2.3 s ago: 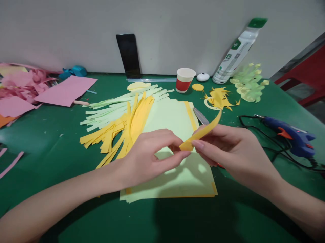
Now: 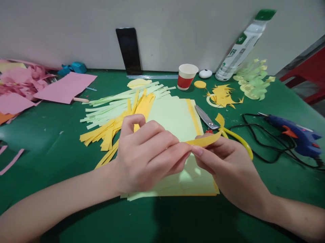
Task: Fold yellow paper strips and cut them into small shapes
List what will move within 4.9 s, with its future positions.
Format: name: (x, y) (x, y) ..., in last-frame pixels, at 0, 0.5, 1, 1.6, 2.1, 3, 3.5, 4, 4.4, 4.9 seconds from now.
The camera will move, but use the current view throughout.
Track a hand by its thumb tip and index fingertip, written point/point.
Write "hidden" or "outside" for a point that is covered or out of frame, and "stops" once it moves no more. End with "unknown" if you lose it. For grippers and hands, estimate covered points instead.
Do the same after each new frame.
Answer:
yellow paper strip: (204, 141) (204, 142) (204, 139) (210, 139) (209, 142) (208, 144) (200, 142) (207, 138) (206, 139) (188, 137)
left hand: (190, 148)/(184, 151) (184, 148)/(181, 151) (185, 147)/(181, 154) (189, 148)/(188, 152) (186, 147)/(185, 150) (179, 149)/(179, 158) (183, 155)/(179, 164) (180, 134)/(178, 140) (189, 147)/(189, 154) (186, 136)/(187, 137)
right hand: (183, 153)/(188, 155) (183, 152)/(188, 155) (187, 144)/(193, 152) (190, 146)/(196, 154) (188, 146)/(192, 156) (186, 148)/(189, 158) (182, 151)/(187, 153) (198, 136)/(207, 154) (196, 148)/(195, 146) (194, 144)/(184, 142)

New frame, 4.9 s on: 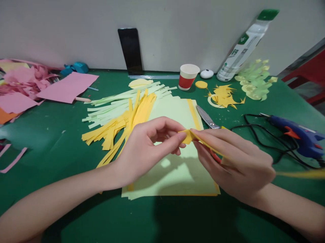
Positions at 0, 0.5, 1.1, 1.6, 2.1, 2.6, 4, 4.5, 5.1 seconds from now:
yellow paper strip: (190, 136) (197, 146) (185, 132) (182, 133) (182, 133) (188, 135) (201, 141) (197, 143) (194, 148)
left hand: (188, 136)/(188, 137) (183, 130)/(186, 128) (188, 141)/(189, 143) (190, 138)/(189, 141) (191, 140)/(190, 143) (187, 133)/(182, 148) (196, 150)/(196, 139) (189, 149)/(189, 166) (184, 143)/(177, 165)
right hand: (195, 143)/(186, 142) (192, 141)/(188, 142) (195, 142)/(194, 151) (196, 140)/(193, 137) (194, 143)/(194, 146) (192, 141)/(196, 159) (196, 143)/(198, 152) (191, 148)/(197, 153) (201, 148)/(185, 155)

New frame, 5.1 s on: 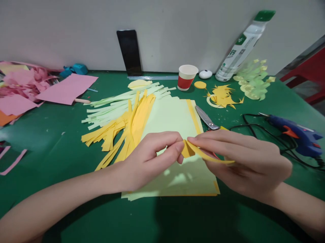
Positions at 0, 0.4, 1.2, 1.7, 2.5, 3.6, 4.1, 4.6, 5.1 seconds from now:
yellow paper strip: (192, 148) (193, 153) (185, 136) (189, 141) (202, 157) (193, 141) (190, 141) (190, 149) (195, 152)
left hand: (183, 143)/(175, 165) (189, 143)/(175, 167) (189, 141)/(186, 149) (192, 147)/(190, 154) (185, 155)/(195, 154) (190, 148)/(184, 161) (188, 147)/(183, 164) (191, 152)/(190, 175) (194, 156)/(192, 180)
right hand: (199, 148)/(184, 155) (200, 150)/(193, 163) (189, 146)/(195, 156) (192, 153)/(201, 171) (198, 155)/(214, 176) (190, 147)/(199, 149) (187, 150)/(192, 145) (201, 157)/(180, 157) unknown

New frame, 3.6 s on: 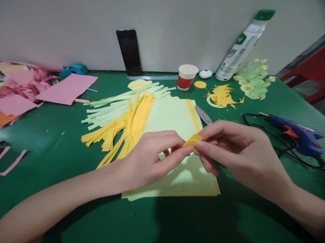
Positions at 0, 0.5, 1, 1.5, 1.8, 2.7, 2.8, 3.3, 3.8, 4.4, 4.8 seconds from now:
yellow paper strip: (192, 141) (190, 141) (190, 149) (195, 153) (191, 154) (201, 168) (201, 168) (196, 188) (190, 159) (181, 144) (177, 140)
scissors with red and yellow handles: (208, 121) (208, 121) (208, 121) (208, 121) (208, 121) (208, 121) (208, 121) (208, 121) (220, 126) (243, 123) (245, 151)
left hand: (190, 148)/(184, 161) (188, 147)/(183, 164) (191, 152)/(190, 175) (194, 156)/(192, 181) (189, 156)/(185, 175) (202, 173)/(192, 191) (202, 173)/(193, 191) (197, 192)/(187, 200) (192, 164)/(185, 180) (184, 146)/(177, 162) (178, 142)/(176, 156)
right hand: (190, 147)/(199, 149) (187, 151)/(192, 145) (201, 157)/(180, 157) unknown

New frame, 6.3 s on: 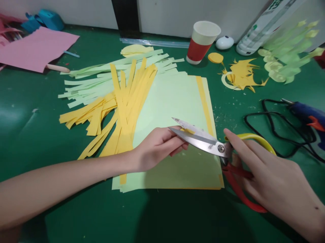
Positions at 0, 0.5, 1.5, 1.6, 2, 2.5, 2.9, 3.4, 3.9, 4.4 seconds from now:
yellow paper strip: (187, 132) (186, 133) (194, 152) (193, 152) (195, 148) (196, 149) (196, 151) (199, 148) (198, 146) (198, 148)
scissors with red and yellow handles: (221, 148) (244, 121) (249, 118) stops
left hand: (183, 138)/(177, 154) (189, 136)/(182, 153) (196, 160)/(189, 172) (195, 160)/(186, 171) (197, 148)/(185, 162) (197, 148)/(186, 161) (200, 154)/(191, 159) (196, 145)/(194, 152) (199, 146)/(192, 150) (200, 149)/(190, 155)
right hand: (239, 161)/(225, 129) (246, 138)/(250, 119) (200, 157)/(196, 155) (196, 155)/(197, 155) (201, 142)/(202, 152) (194, 155)/(188, 145) (196, 155)/(186, 153) (198, 152)/(191, 149) (199, 151)/(190, 145) (198, 153)/(187, 147)

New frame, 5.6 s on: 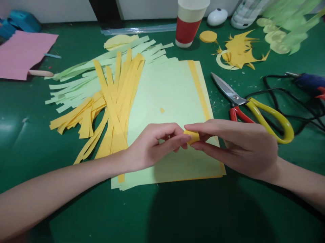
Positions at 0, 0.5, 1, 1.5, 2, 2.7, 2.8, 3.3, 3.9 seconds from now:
left hand: (190, 137)/(184, 151) (190, 137)/(186, 147) (188, 138)/(180, 147) (187, 133)/(182, 146) (189, 133)/(181, 147) (190, 134)/(182, 148) (188, 130)/(180, 147) (190, 135)/(185, 145) (189, 138)/(182, 144)
right hand: (193, 141)/(180, 137) (195, 136)/(184, 133) (195, 137)/(183, 137) (193, 138)/(179, 134) (192, 140)/(179, 135) (192, 141)/(181, 138) (192, 141)/(182, 137) (191, 139)/(187, 134) (189, 140)/(192, 137)

